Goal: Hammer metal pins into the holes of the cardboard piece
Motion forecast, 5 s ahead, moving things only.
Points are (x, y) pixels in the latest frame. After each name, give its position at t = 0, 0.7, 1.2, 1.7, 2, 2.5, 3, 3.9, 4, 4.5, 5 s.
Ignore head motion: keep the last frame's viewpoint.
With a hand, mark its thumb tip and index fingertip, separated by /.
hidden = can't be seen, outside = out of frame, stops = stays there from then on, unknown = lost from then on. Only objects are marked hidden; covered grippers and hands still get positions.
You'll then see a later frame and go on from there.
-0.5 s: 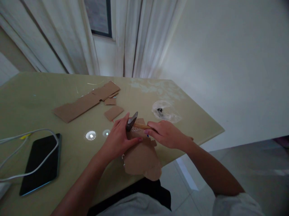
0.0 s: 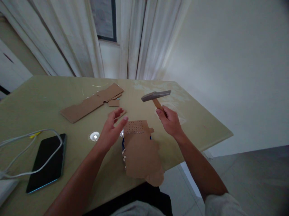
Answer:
wooden-handled hammer: (158, 104) (172, 100) (156, 97) (151, 101) (147, 105) (146, 107) (145, 108) (145, 112) (145, 111) (145, 112) (143, 109)
perforated cardboard piece: (142, 153) (142, 153) (141, 153) (139, 150) (136, 144) stops
small square cardboard scrap: (120, 114) (120, 114) (120, 114) (120, 114) (120, 114) (120, 114) (119, 112) (137, 108) stops
blue plastic basket: (124, 145) (123, 147) (123, 147) (120, 146) (118, 145) (119, 142) stops
left hand: (127, 117)/(122, 110) (131, 127)/(131, 131) (132, 132)/(131, 129) (130, 129)/(128, 128) (125, 125)/(122, 126) (123, 124)/(123, 127) (113, 123)/(114, 116) (112, 112)/(114, 112) (112, 110)/(113, 113) (115, 110)/(120, 118) (124, 117)/(121, 127)
right hand: (155, 108)/(162, 117) (168, 103)/(165, 110) (151, 105)/(155, 114) (151, 107)/(151, 111) (147, 110)/(148, 112) (149, 112)/(150, 114) (147, 113)/(148, 114) (148, 116)/(149, 118) (148, 116)/(149, 118) (149, 117)/(149, 116) (142, 113)/(142, 119)

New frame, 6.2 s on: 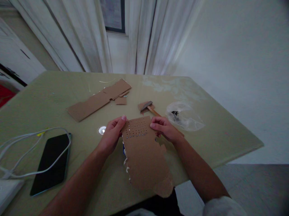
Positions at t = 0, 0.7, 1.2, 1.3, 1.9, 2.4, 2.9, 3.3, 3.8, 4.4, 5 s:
perforated cardboard piece: (144, 154) (148, 154) (145, 152) (144, 151) (143, 150) (143, 150) (152, 149) (158, 150) (157, 151) (155, 146) (151, 147)
left hand: (128, 115)/(128, 127) (129, 119)/(126, 127) (132, 124)/(129, 130) (132, 124)/(129, 129) (131, 123)/(128, 128) (126, 119)/(125, 128) (135, 129)/(135, 128) (139, 133)/(141, 134) (137, 135)/(141, 137) (132, 128)/(135, 119) (136, 128)/(137, 128)
right hand: (149, 125)/(152, 128) (153, 125)/(154, 120) (155, 128)/(150, 122) (153, 130)/(148, 122) (152, 129)/(146, 127) (153, 127)/(148, 125) (158, 121)/(152, 121) (155, 130)/(148, 118) (152, 131)/(147, 120) (155, 125)/(151, 116) (150, 127)/(150, 117)

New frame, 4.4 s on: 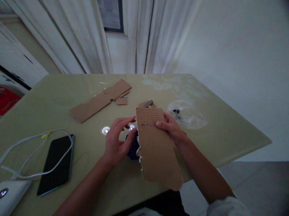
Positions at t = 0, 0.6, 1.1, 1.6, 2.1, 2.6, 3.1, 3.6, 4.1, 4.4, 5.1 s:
perforated cardboard piece: (156, 146) (153, 146) (151, 148) (155, 144) (154, 143) (160, 150) (159, 152) (154, 152) (154, 149) stops
metal pin: hidden (139, 128) (134, 132) (112, 124) stops
metal pin: hidden hidden hidden hidden hidden hidden hidden hidden (141, 129) (141, 132) (119, 118)
left hand: (133, 128)/(135, 119) (136, 128)/(138, 127) (132, 133)/(137, 132) (112, 123)/(112, 125) (111, 123)/(110, 123) (139, 131)/(141, 132) (138, 133)/(140, 135) (135, 132)/(138, 135) (136, 131)/(140, 128) (137, 131)/(141, 132) (117, 116)/(115, 115)
right hand: (155, 124)/(152, 115) (151, 127)/(151, 116) (149, 128)/(149, 119) (154, 120)/(153, 115) (154, 120)/(152, 115) (158, 123)/(152, 116) (155, 127)/(149, 117) (151, 128)/(148, 119) (152, 125)/(151, 117) (150, 127)/(150, 119) (153, 127)/(152, 118)

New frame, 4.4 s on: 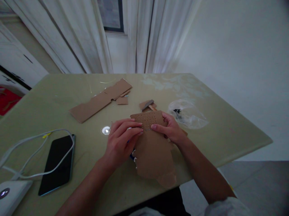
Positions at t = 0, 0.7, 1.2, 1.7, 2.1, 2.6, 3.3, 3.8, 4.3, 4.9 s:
perforated cardboard piece: (152, 148) (153, 149) (155, 149) (155, 148) (158, 153) (157, 155) (159, 155) (155, 153) (154, 148) (153, 152)
metal pin: (143, 131) (120, 118) (114, 122) stops
left hand: (138, 131)/(142, 132) (118, 115)/(116, 115) (115, 122)/(114, 121) (114, 122)/(112, 120) (135, 129)/(139, 126) (138, 132)/(140, 135) (138, 133)/(140, 137) (138, 133)/(142, 133) (141, 130)/(143, 130) (138, 132)/(142, 135)
right hand: (151, 127)/(151, 118) (154, 126)/(153, 118) (155, 125)/(154, 117) (156, 125)/(155, 116) (159, 128)/(154, 115) (157, 131)/(152, 116) (157, 130)/(152, 116) (154, 131)/(151, 117) (151, 130)/(151, 117) (150, 131)/(150, 118)

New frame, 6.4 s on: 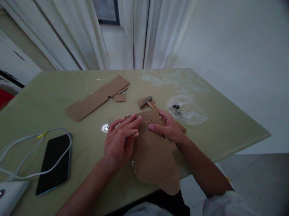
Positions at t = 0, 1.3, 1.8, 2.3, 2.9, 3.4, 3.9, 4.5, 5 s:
metal pin: (138, 132) (110, 119) (111, 121) stops
metal pin: hidden hidden hidden hidden hidden hidden (145, 130) (138, 130) (105, 120)
left hand: (135, 131)/(137, 135) (111, 120)/(109, 120) (131, 125)/(135, 123) (137, 134)/(143, 129) (137, 134)/(140, 136) (139, 131)/(141, 126) (140, 130)/(143, 130) (133, 130)/(135, 132) (104, 119)/(103, 119)
right hand: (148, 127)/(147, 117) (152, 122)/(151, 112) (155, 126)/(152, 111) (153, 130)/(149, 115) (151, 133)/(148, 119) (150, 127)/(150, 114) (148, 129)/(148, 115) (147, 129)/(148, 116) (151, 127)/(151, 114)

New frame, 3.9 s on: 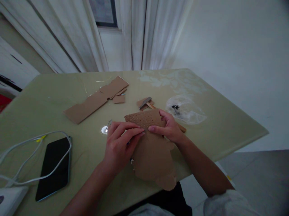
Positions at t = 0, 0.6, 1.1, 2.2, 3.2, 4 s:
perforated cardboard piece: (151, 148) (150, 149) (150, 147) (152, 152) (153, 161) (147, 148)
metal pin: (144, 131) (138, 131) (104, 122) (106, 124) stops
left hand: (140, 131)/(143, 131) (133, 132)/(135, 133) (103, 121)/(102, 121) (137, 136)/(138, 139) (139, 138)/(136, 146) (116, 123)/(120, 116)
right hand: (148, 129)/(147, 116) (147, 130)/(147, 117) (151, 128)/(150, 115) (154, 131)/(150, 116) (152, 134)/(148, 120) (150, 127)/(149, 115)

